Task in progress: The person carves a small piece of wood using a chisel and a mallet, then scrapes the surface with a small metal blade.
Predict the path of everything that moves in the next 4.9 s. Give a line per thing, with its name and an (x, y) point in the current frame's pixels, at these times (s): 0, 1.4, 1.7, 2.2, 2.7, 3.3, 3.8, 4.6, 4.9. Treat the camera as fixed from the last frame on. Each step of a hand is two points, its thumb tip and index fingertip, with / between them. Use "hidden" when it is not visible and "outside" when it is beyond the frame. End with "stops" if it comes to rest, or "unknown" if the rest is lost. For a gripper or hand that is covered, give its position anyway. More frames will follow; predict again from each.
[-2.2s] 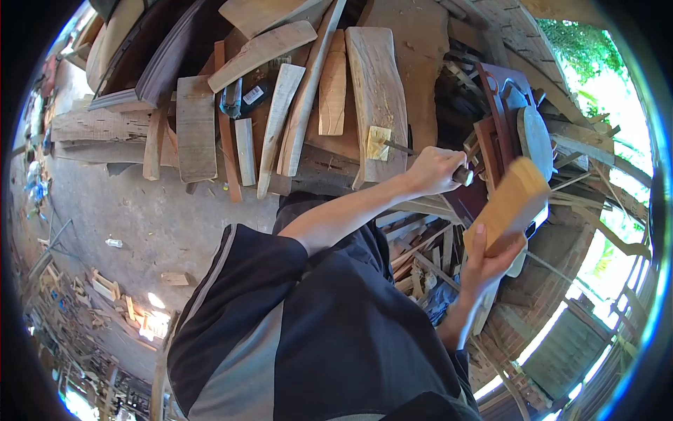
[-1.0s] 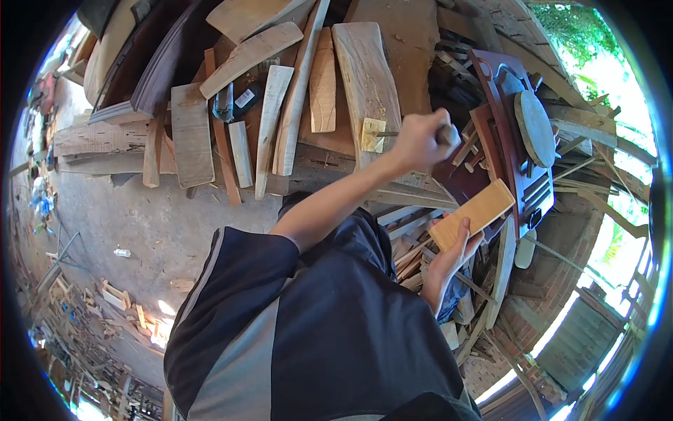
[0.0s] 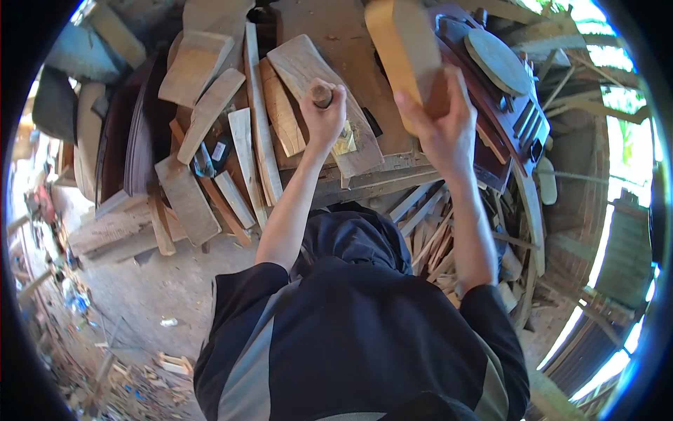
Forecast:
wood-handled chisel: (327, 105) (387, 140) (391, 144) (369, 122) (312, 114) (317, 113) (336, 97) (320, 107) (327, 108)
wooden block mallet: (408, 63) (460, 176) (452, 181) (462, 192) (457, 187) (448, 186) (469, 142) (441, 105) (440, 112)
left hand: (339, 87)/(333, 96) (425, 147)/(417, 140) (431, 154)/(425, 142) (398, 112)/(388, 118) (312, 85)/(305, 97) (321, 83)/(314, 94) (347, 84)/(341, 93) (327, 79)/(322, 91) (337, 85)/(332, 95)
right hand: (399, 94)/(421, 74) (441, 199)/(459, 183) (437, 203)/(453, 192) (450, 204)/(467, 196) (444, 202)/(459, 193) (435, 200)/(448, 193) (440, 163)/(467, 151) (412, 140)/(442, 121) (416, 143)/(444, 126)

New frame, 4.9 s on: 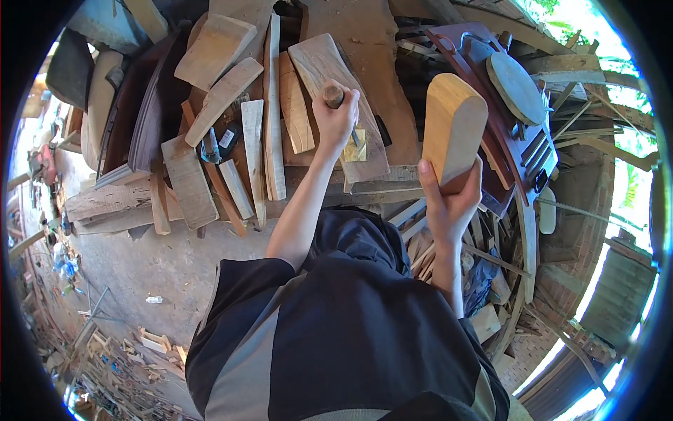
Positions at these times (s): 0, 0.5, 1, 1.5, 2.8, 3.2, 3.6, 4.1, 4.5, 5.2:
wood-handled chisel: (342, 113) (349, 111) (353, 111) hidden (366, 105) (377, 123) (388, 142) (404, 162) (407, 166) (406, 160)
wooden block mallet: (453, 134) (463, 128) (460, 136) (454, 139) (384, 175) (394, 121) (437, 171) (466, 203) (455, 218) (459, 220)
left hand: (355, 90)/(349, 100) (366, 91)/(358, 100) (371, 93)/(362, 101) unknown
right hand: (425, 162)/(455, 149) (430, 159)/(464, 142) (430, 165)/(459, 150) (427, 167)/(454, 152) (381, 194)/(399, 179) (410, 160)/(424, 119) (436, 198)/(458, 172) (446, 223)/(461, 214) (448, 228)/(460, 225) (456, 223)/(463, 217)

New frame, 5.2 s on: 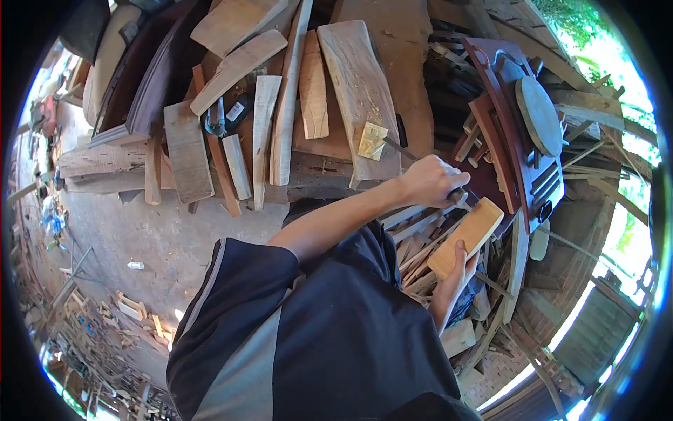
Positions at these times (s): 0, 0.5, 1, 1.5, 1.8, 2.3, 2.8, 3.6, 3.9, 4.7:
wood-handled chisel: (424, 168) (418, 158) (426, 168) (421, 175) (415, 176) (364, 151) (376, 159) (344, 153) (350, 157) (351, 158)
wooden block mallet: (465, 239) (454, 224) (488, 228) (473, 242) (456, 223) (424, 146) stops
small yellow carved wood piece: (372, 141) (372, 141) (372, 141) (372, 141) (372, 141) (373, 137) (375, 127) (359, 142) (363, 144) (367, 143)
small dark metal scraper blade: (402, 129) (402, 129) (402, 129) (402, 129) (402, 129) (402, 129) (402, 129) (402, 129) (408, 131) (383, 149)
left hand: (454, 195)/(458, 182) (453, 178)/(450, 167) (453, 194)/(461, 177) (440, 203)/(451, 190) (433, 209)/(443, 200) (380, 153)/(361, 146) (384, 151)/(376, 146) (364, 151)/(346, 137) (372, 161)/(355, 136) (367, 163)/(356, 140)
right hand: (462, 242)/(469, 236) (447, 229)/(456, 222) (470, 237)/(489, 231) (461, 246)/(469, 241) (447, 228)/(456, 228) (414, 154)/(431, 158) (405, 147)/(403, 147) (402, 136)/(407, 127) (411, 134)/(412, 127) (390, 150)/(389, 146)

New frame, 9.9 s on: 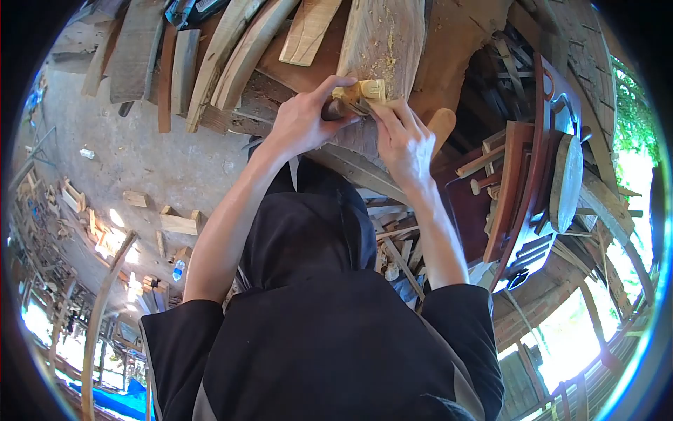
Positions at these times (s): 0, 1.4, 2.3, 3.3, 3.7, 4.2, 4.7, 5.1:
wood-handled chisel: (334, 109) (337, 110) (393, 165) (407, 132) (406, 132) (401, 130) (408, 131) (405, 134)
small dark metal scraper blade: (371, 109) (401, 130) (416, 111) stops
left hand: (356, 118)/(351, 80) (359, 120)/(350, 82) (384, 233)/(396, 229) (349, 113)/(335, 88) (351, 114)/(340, 88) (354, 117)/(340, 89) (354, 116)/(346, 85) (354, 117)/(346, 87)
right hand: (386, 117)/(380, 110) (416, 142)/(413, 131) (402, 166)/(379, 178) (419, 164)/(410, 127) (420, 162)/(409, 123) (412, 160)/(403, 123) (427, 160)/(410, 122) (417, 160)/(405, 124)

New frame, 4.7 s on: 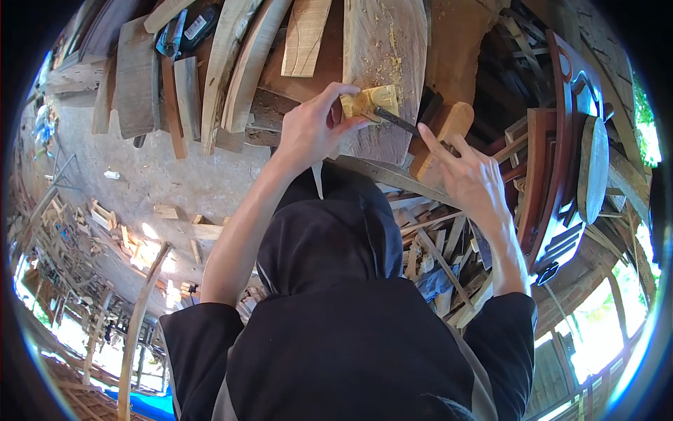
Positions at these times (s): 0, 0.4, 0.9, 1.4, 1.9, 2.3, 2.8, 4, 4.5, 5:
wood-handled chisel: (422, 134) (419, 137) (418, 137) (418, 133) (423, 134) (417, 136) (418, 135) (420, 130) (457, 156) (424, 198)
left hand: (364, 123)/(352, 92) (364, 124)/(352, 94) (365, 124)/(352, 95) (364, 123)/(352, 94) (366, 124)/(351, 94) (365, 123)/(352, 95) (367, 122)/(350, 94) (366, 121)/(349, 94) (363, 121)/(337, 102) (357, 117)/(345, 99)
right hand: (445, 162)/(422, 125) (435, 163)/(418, 127) (434, 164)/(419, 127) (438, 159)/(420, 124) (442, 161)/(421, 121) (434, 163)/(417, 123) (438, 165)/(419, 123) (443, 158)/(423, 119) (464, 175)/(463, 142) (419, 217)/(440, 188)

